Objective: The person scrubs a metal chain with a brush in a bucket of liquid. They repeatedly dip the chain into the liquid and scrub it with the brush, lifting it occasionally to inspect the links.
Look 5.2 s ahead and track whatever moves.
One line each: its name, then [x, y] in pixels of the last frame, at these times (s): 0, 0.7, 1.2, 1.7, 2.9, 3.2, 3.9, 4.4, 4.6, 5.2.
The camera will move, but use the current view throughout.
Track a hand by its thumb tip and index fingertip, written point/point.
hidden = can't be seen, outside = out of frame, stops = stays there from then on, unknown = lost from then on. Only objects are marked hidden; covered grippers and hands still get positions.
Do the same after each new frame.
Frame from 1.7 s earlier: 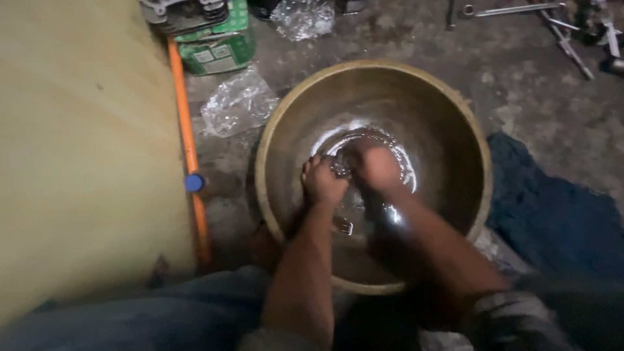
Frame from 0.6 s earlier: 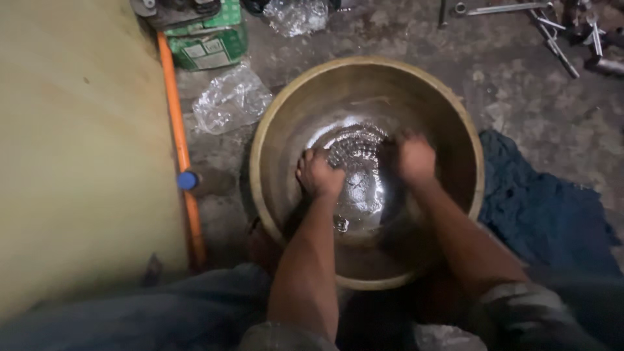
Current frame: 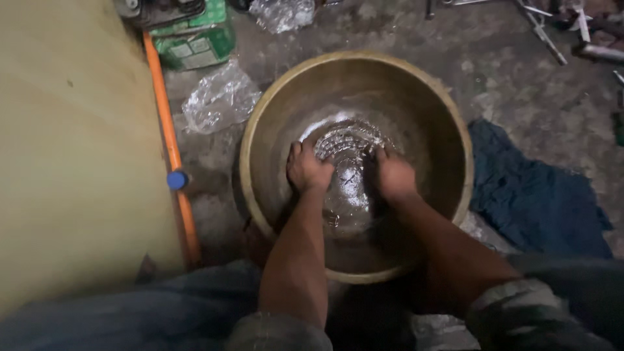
metal roller chain: [341, 144] [340, 140] [339, 144] [339, 144] [346, 152] [339, 155] [330, 156] [335, 145] stops
small scrubbing brush: [376, 161] [375, 152] [374, 155] [365, 150] [359, 164] [356, 142] [342, 150] [356, 136] [363, 133] [369, 129]
left hand: [331, 158]/[311, 145] [334, 155]/[314, 142] [332, 158]/[311, 141] [342, 165]/[319, 149] [358, 187]/[337, 160] [349, 178]/[334, 156] [338, 171]/[323, 156] [343, 165]/[326, 147] [341, 158]/[320, 145] [338, 164]/[319, 152]
right hand: [380, 170]/[380, 147] [380, 165]/[380, 141] [375, 161]/[377, 146] [365, 142]/[374, 134] [364, 182]/[357, 155] [358, 150]/[358, 129] [342, 158]/[342, 150] [352, 136]/[362, 128] [356, 128]/[367, 124] [363, 129]/[368, 119]

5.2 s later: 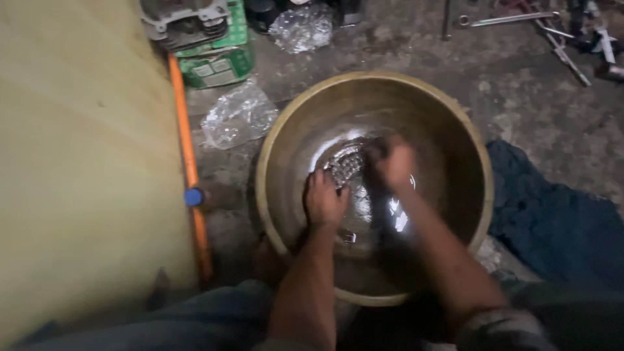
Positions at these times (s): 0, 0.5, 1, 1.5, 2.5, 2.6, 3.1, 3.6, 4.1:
metal roller chain: [344, 169] [339, 170] [348, 162] [348, 158] [337, 153] [337, 152] [338, 150] [329, 165] [321, 161]
small scrubbing brush: [378, 152] [368, 159] [397, 162] [388, 173] [365, 159] [374, 158] [380, 161] [332, 160] [328, 159]
left hand: [347, 186]/[329, 174] [345, 184]/[326, 175] [342, 176]/[316, 166] [339, 173]/[308, 169] [335, 167]/[300, 164] [335, 167]/[302, 165] [333, 165]/[305, 169] [332, 178]/[318, 168] [327, 166]/[317, 162]
right hand: [373, 152]/[377, 142] [369, 164]/[377, 145] [398, 169]/[402, 146] [382, 170]/[394, 168] [367, 164]/[366, 146] [373, 156]/[375, 149] [377, 171]/[384, 149] [336, 170]/[335, 148] [327, 168]/[330, 152]

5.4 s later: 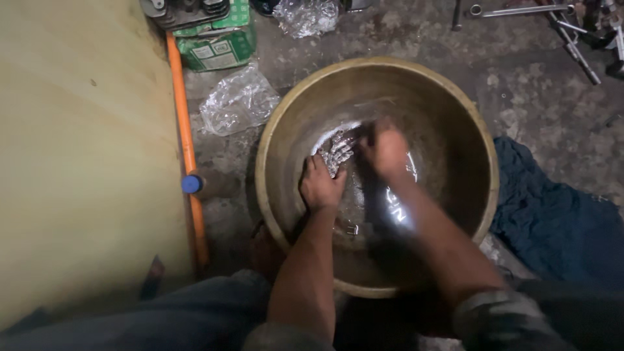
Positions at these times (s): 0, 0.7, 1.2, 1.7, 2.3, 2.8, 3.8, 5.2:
metal roller chain: [337, 153] [328, 157] [330, 158] [334, 157] [354, 146] [329, 160] [365, 155] [379, 157]
small scrubbing brush: [369, 137] [335, 155] [336, 140] [350, 153] [437, 118] [444, 114] [409, 149] [400, 157]
left hand: [343, 169]/[317, 155] [333, 163]/[321, 158] [340, 170]/[318, 154] [338, 171]/[317, 153] [348, 165]/[315, 149] [334, 147]/[310, 144] [350, 154]/[337, 135] [381, 159]/[381, 122]
right hand: [362, 142]/[372, 127] [341, 162]/[339, 145] [340, 157]/[339, 131] [344, 155]/[349, 143] [426, 112]/[436, 110] [432, 110]/[442, 108] [405, 151]/[414, 143] [399, 172]/[398, 161]

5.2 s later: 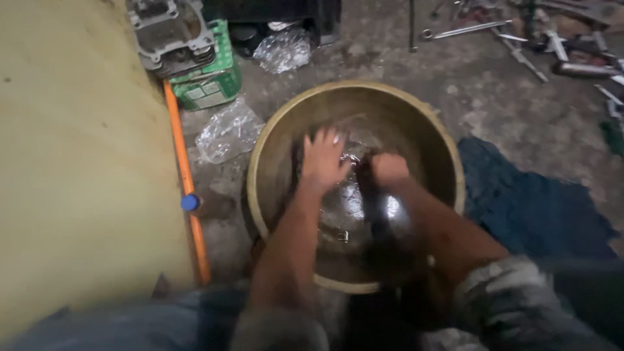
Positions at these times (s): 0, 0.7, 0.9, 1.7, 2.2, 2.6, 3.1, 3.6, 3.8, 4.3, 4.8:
metal roller chain: [347, 161] [308, 173] [308, 173] [316, 162] [315, 161] [313, 160] [313, 160] [319, 154] [326, 151] [348, 152] [338, 148]
small scrubbing brush: [371, 163] [344, 217] [305, 198] [360, 158] [364, 214] [337, 188] [339, 152] [345, 152] [320, 163] [379, 161] hidden
left hand: [348, 163]/[345, 131] [288, 118]/[254, 88] [292, 122]/[263, 89] [327, 171]/[290, 156] [321, 174]/[293, 157] [327, 204]/[291, 164] [337, 208]/[294, 169] [339, 208]/[296, 166] [334, 208]/[298, 164] [340, 204]/[301, 164] [341, 151]/[318, 131]
right hand: [372, 176]/[371, 167] [354, 232]/[340, 218] [316, 203]/[302, 190] [363, 159]/[363, 157] [369, 224]/[373, 220] [335, 192]/[336, 178] [335, 154]/[338, 143] [342, 154]/[350, 144] [321, 169]/[322, 154] [374, 166]/[393, 167] [351, 182]/[352, 142]

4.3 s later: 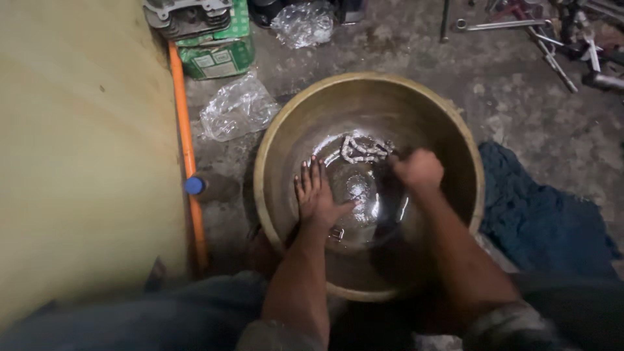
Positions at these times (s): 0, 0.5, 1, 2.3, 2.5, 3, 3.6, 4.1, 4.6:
metal roller chain: [366, 149] [357, 144] [352, 150] [358, 125] [347, 134] [346, 131] [359, 135] [374, 117] [396, 98]
small scrubbing brush: [400, 162] hidden hidden [394, 195] stops
left hand: [356, 204]/[317, 159] [360, 149]/[336, 124] [342, 137]/[323, 128] [330, 124]/[337, 123] [322, 120]/[343, 111] [330, 85]/[331, 87] [331, 81]/[340, 76] [354, 88]/[350, 102] [333, 73]/[375, 64]
right hand: [392, 165]/[411, 167] [365, 181]/[369, 138] [350, 174]/[360, 137] [372, 120]/[367, 98] [356, 134]/[351, 109] [358, 137]/[356, 114] [359, 141]/[354, 156] [393, 139]/[388, 122] [426, 90]/[397, 51]

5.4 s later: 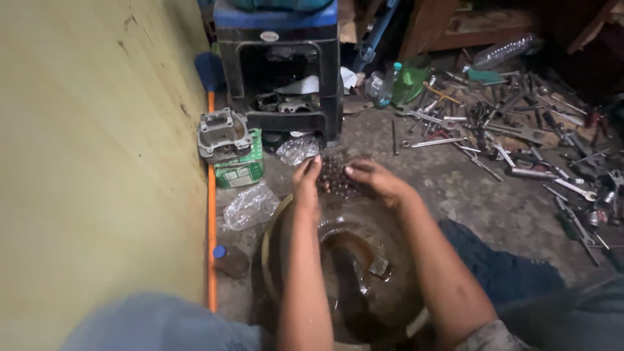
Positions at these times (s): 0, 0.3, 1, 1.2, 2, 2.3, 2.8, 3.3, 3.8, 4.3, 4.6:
metal roller chain: [334, 176] [336, 168] [331, 195] [321, 209] [317, 214] [317, 213] [318, 207] [324, 208] [321, 197] [323, 193] [327, 200]
small scrubbing brush: [379, 266] [379, 266] [379, 266] [379, 266] [371, 245] [358, 233] [368, 264] [332, 200] [336, 192] [327, 195] [326, 202]
left hand: [316, 159]/[322, 158] [319, 163]/[329, 159] [312, 184]/[333, 184] [306, 199]/[324, 194] [298, 203]/[317, 196] [300, 197]/[319, 197] [300, 192]/[323, 191] [306, 196]/[325, 196] [303, 194]/[317, 187] [305, 184]/[323, 180] [309, 192]/[326, 191]
right hand: [350, 168]/[347, 166] [343, 168]/[349, 156] [330, 204]/[331, 178] [324, 220]/[325, 193] [375, 252]/[376, 244] [365, 236]/[360, 219] [376, 270]/[373, 268] [325, 211]/[324, 199] [327, 196]/[333, 185] [322, 195]/[328, 187] [323, 204]/[323, 194]

